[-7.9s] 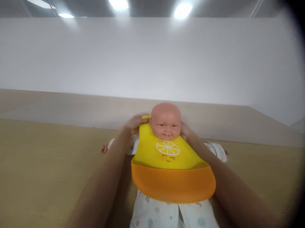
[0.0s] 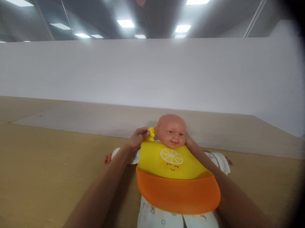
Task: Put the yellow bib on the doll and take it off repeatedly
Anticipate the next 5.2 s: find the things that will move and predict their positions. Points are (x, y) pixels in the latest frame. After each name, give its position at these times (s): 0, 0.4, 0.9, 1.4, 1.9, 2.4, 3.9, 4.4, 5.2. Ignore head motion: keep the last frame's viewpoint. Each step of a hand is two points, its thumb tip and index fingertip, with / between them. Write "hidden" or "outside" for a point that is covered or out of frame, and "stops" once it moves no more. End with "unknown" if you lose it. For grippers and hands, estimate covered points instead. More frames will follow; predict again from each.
yellow bib with orange pocket: (174, 174) (173, 173) (172, 173) (170, 173) (167, 170) (166, 167) (167, 173) stops
baby doll in white pajamas: (174, 184) (173, 183) (173, 183) (172, 182) (169, 180) (168, 181) (175, 213) stops
left hand: (153, 134)/(152, 134) (151, 133)/(151, 135) (151, 131)/(154, 130) (152, 133)/(155, 125) (153, 134)/(154, 126) (155, 134)/(154, 129) unknown
right hand: (172, 125)/(172, 128) (172, 129)/(172, 132) (175, 131)/(173, 132) (175, 129)/(172, 130) (176, 133)/(173, 134) (176, 136)/(172, 136) (212, 221)/(205, 194) (207, 216)/(203, 189) (205, 212)/(199, 190)

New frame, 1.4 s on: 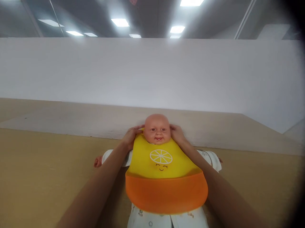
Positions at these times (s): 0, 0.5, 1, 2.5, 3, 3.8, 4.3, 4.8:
yellow bib with orange pocket: (163, 174) (160, 170) (159, 168) (157, 172) (157, 171) (158, 170) stops
baby doll in white pajamas: (163, 183) (161, 181) (161, 182) (164, 216) stops
right hand: (168, 129)/(164, 130) (169, 133)/(166, 134) (169, 136)/(165, 136) (200, 220)/(194, 193) (196, 215)/(192, 188) (194, 212)/(189, 190) (192, 210)/(187, 188) (196, 213)/(190, 183)

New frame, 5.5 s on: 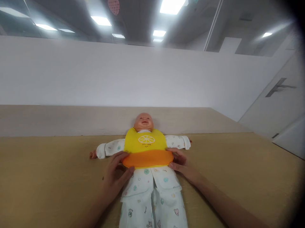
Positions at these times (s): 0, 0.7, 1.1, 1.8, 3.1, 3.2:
left hand: (131, 166)/(129, 156) (113, 156)/(116, 148) (103, 155)/(106, 159) (87, 151)/(88, 152) (93, 149)/(92, 151) (92, 150)/(91, 151)
right hand: (169, 165)/(167, 151) (178, 151)/(175, 147) (195, 142)/(193, 143) (195, 144)/(192, 145) (193, 147)/(190, 141) (193, 147)/(190, 141)

